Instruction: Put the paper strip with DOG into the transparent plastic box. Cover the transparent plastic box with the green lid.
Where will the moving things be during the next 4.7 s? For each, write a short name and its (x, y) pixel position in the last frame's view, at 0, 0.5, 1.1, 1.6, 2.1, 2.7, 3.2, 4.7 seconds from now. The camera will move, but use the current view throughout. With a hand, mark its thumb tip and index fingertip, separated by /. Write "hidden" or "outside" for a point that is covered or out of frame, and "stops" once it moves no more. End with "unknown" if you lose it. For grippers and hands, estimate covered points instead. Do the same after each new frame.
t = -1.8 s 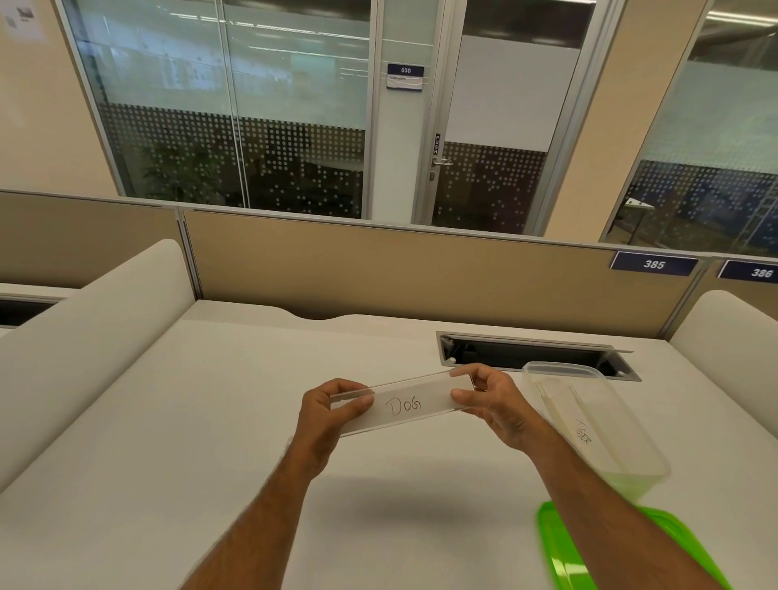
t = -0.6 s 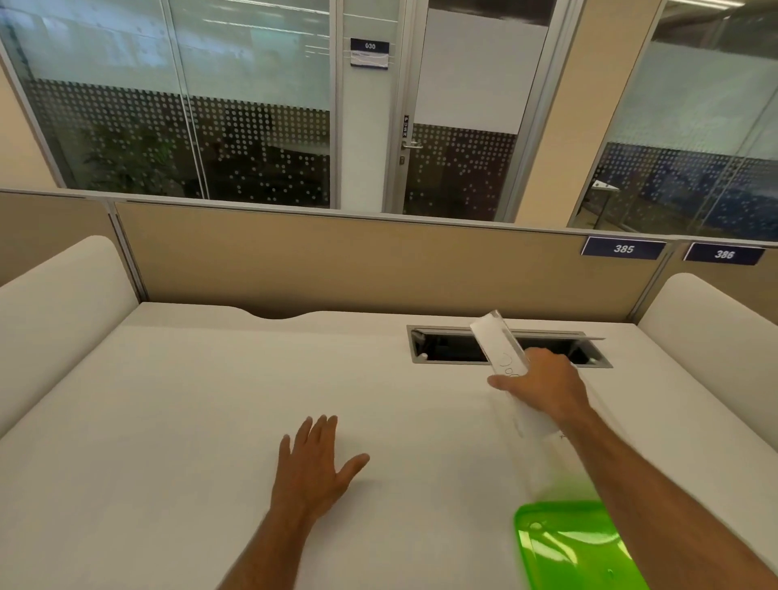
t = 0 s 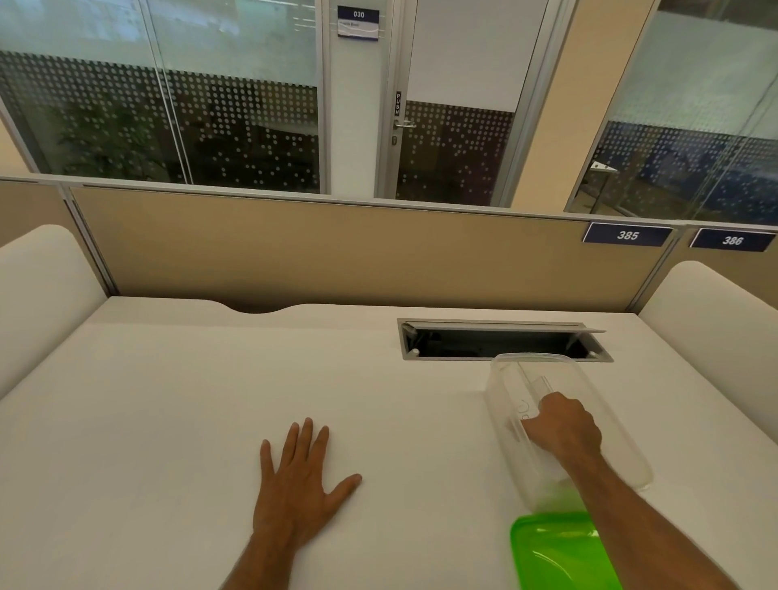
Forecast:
paper strip labeled DOG: (545, 397) (540, 397) (552, 426) stops
green plastic lid: (569, 560) (569, 560) (569, 560) (569, 560) (569, 560) (613, 580) (598, 434) (569, 378)
left hand: (354, 473)/(321, 425) (354, 473)/(320, 425) (377, 483)/(345, 428) (482, 515)/(441, 442) (531, 551)/(493, 509) (530, 553)/(521, 545) (528, 432)/(503, 407) (540, 423)/(536, 420)
right hand: (513, 420)/(545, 418) (513, 424)/(540, 424) (529, 406)/(550, 396) (597, 457)/(638, 426) (682, 552)/(708, 555) (693, 569)/(703, 569) (705, 449)/(712, 432) (612, 420)/(621, 407)

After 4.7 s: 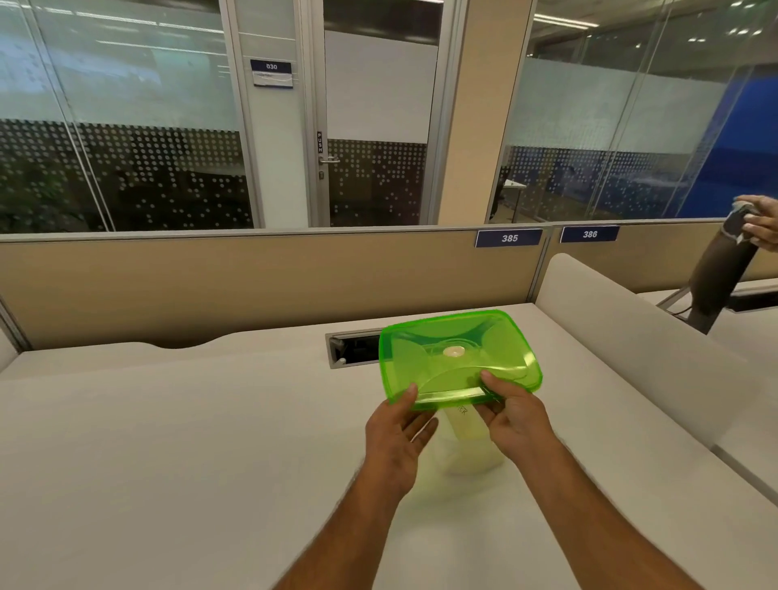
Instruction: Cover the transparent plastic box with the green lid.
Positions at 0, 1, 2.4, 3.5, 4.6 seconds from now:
green plastic lid: (457, 356) (474, 417) (462, 408) (465, 413) (467, 424)
left hand: (418, 388)/(420, 389) (411, 389)/(418, 382) (411, 371)/(407, 374) (409, 374)/(406, 366) (409, 348)/(404, 361)
right hand: (477, 378)/(485, 368) (492, 370)/(495, 373) (472, 360)/(479, 371) (468, 337)/(473, 349) (460, 344)/(469, 356)

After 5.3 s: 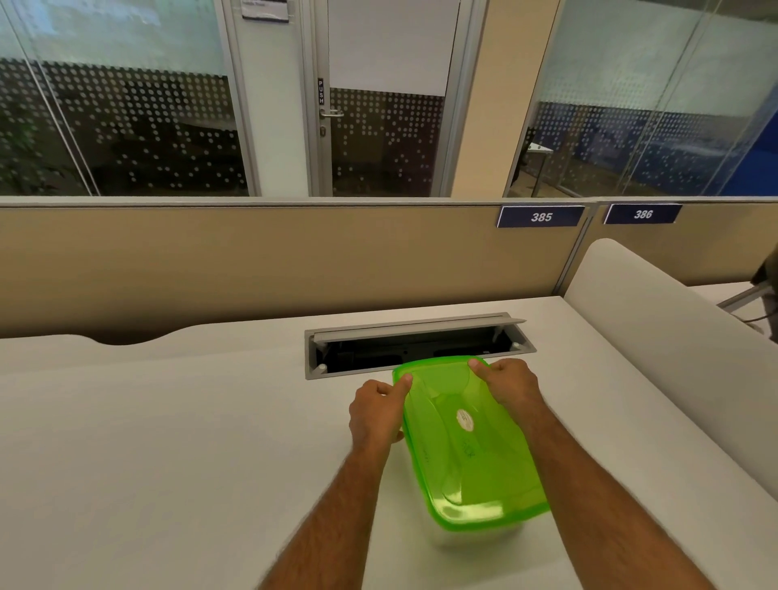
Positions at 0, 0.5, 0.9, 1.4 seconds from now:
left hand: (408, 377)/(396, 395) (439, 462)/(409, 454) (462, 525)/(433, 520) (453, 519)/(429, 522)
right hand: (473, 356)/(488, 387) (499, 433)/(518, 443) (532, 490)/(536, 486) (531, 487)/(548, 492)

